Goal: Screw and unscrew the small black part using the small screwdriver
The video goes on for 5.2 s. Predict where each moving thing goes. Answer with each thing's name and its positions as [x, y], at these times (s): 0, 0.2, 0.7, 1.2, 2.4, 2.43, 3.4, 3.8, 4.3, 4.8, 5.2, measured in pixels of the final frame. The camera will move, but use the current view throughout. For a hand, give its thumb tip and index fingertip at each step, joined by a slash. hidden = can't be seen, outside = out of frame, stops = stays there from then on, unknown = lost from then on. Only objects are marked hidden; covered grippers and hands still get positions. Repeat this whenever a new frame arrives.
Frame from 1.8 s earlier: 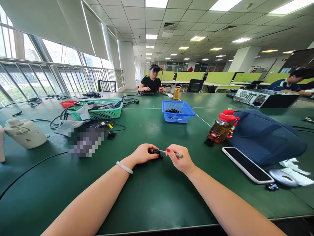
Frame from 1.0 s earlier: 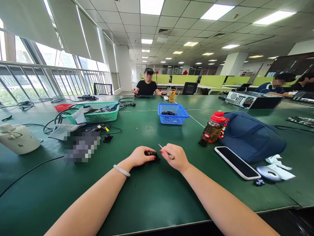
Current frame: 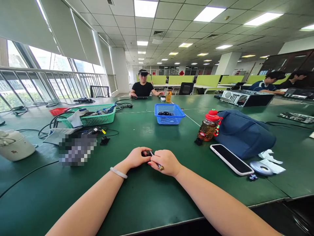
small screwdriver: [156, 162] [162, 155] [161, 157] [157, 162] [164, 155] [163, 155] [166, 151] [165, 152] [169, 150] [161, 161] [157, 167]
right hand: [150, 162]/[155, 164] [157, 152]/[159, 160] [155, 153]/[159, 162] [150, 161]/[155, 164] [157, 150]/[161, 160] [157, 151]/[160, 161] [164, 143]/[164, 156] [162, 146]/[163, 158] [165, 144]/[165, 156] [154, 160]/[159, 166] [149, 175]/[158, 172]

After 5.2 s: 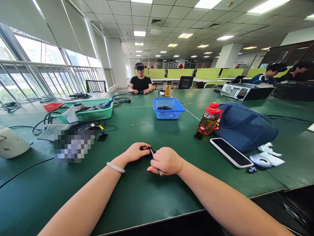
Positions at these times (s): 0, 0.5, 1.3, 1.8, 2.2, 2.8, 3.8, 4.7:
small screwdriver: [156, 162] [165, 146] [163, 147] [159, 155] [163, 151] [162, 147] [163, 143] [163, 143]
small black plastic part: [146, 149] [149, 152] [148, 151] [147, 149] [148, 150] [149, 150] [139, 140] [139, 140]
left hand: [151, 152]/[152, 149] [151, 152]/[152, 151] [152, 153]/[152, 150] [151, 153]/[152, 150] [151, 154]/[152, 148] [151, 154]/[149, 140] [137, 144]/[143, 134] [143, 142]/[143, 138]
right hand: [147, 170]/[157, 167] [164, 137]/[162, 151] [162, 139]/[161, 153] [152, 154]/[157, 160] [156, 150]/[159, 155] [156, 143]/[159, 151] [162, 147]/[161, 146] [162, 147]/[161, 146]

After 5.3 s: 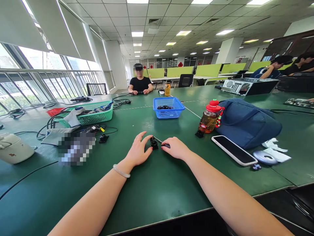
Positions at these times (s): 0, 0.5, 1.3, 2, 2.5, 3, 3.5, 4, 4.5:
small black plastic part: [154, 146] [152, 145] [108, 150] hidden hidden [97, 138] [98, 144] [98, 145] [97, 141]
left hand: [151, 147]/[153, 137] [155, 150]/[156, 145] [124, 146]/[129, 138] [103, 145]/[102, 143] [103, 142]/[102, 138] [100, 137]/[98, 134] [94, 138]/[97, 135] [96, 137]/[95, 135] [102, 141]/[97, 139]

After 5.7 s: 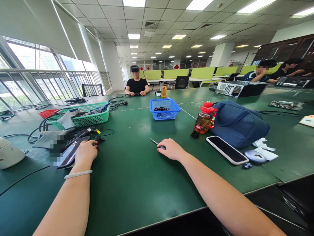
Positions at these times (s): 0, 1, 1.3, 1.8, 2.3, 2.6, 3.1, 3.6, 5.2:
left hand: [95, 145]/[98, 143] [93, 148]/[97, 141] [91, 139]/[93, 138] [99, 140]/[93, 142] [99, 138]/[93, 146] [100, 140]/[93, 148] [99, 146]/[96, 144] [96, 146]/[96, 144] [92, 162]/[95, 145]

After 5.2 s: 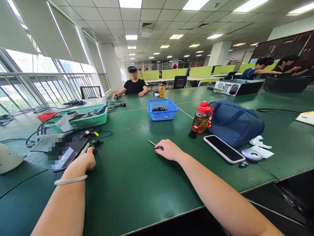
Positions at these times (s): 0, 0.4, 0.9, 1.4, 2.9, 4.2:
small screwdriver: [156, 146] [156, 146] [156, 146] [156, 146] [162, 137] [156, 150]
small black plastic part: [94, 151] [94, 150] [92, 147] [95, 148] [145, 149] hidden
left hand: [90, 165]/[93, 148] [85, 173]/[91, 154] [93, 150]/[90, 139] [95, 152]/[95, 145] [147, 151]/[146, 141] unknown
right hand: [156, 151]/[154, 149] [155, 151]/[154, 150] [156, 151]/[154, 149] [155, 150]/[154, 149] [160, 138]/[160, 139] [154, 151]/[151, 152]

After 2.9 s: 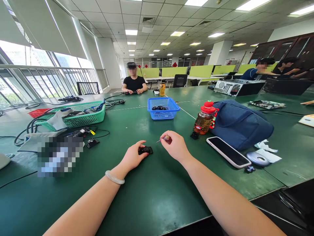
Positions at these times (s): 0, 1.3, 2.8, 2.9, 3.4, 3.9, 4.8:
small screwdriver: [164, 139] [157, 153] [152, 159] [153, 158] [159, 144] [161, 142] [161, 149]
right hand: [162, 139]/[162, 140] [156, 154]/[153, 155] [151, 161]/[151, 163] [151, 159]/[151, 161] [158, 145]/[155, 147] [158, 141]/[159, 145] [157, 145]/[158, 151]

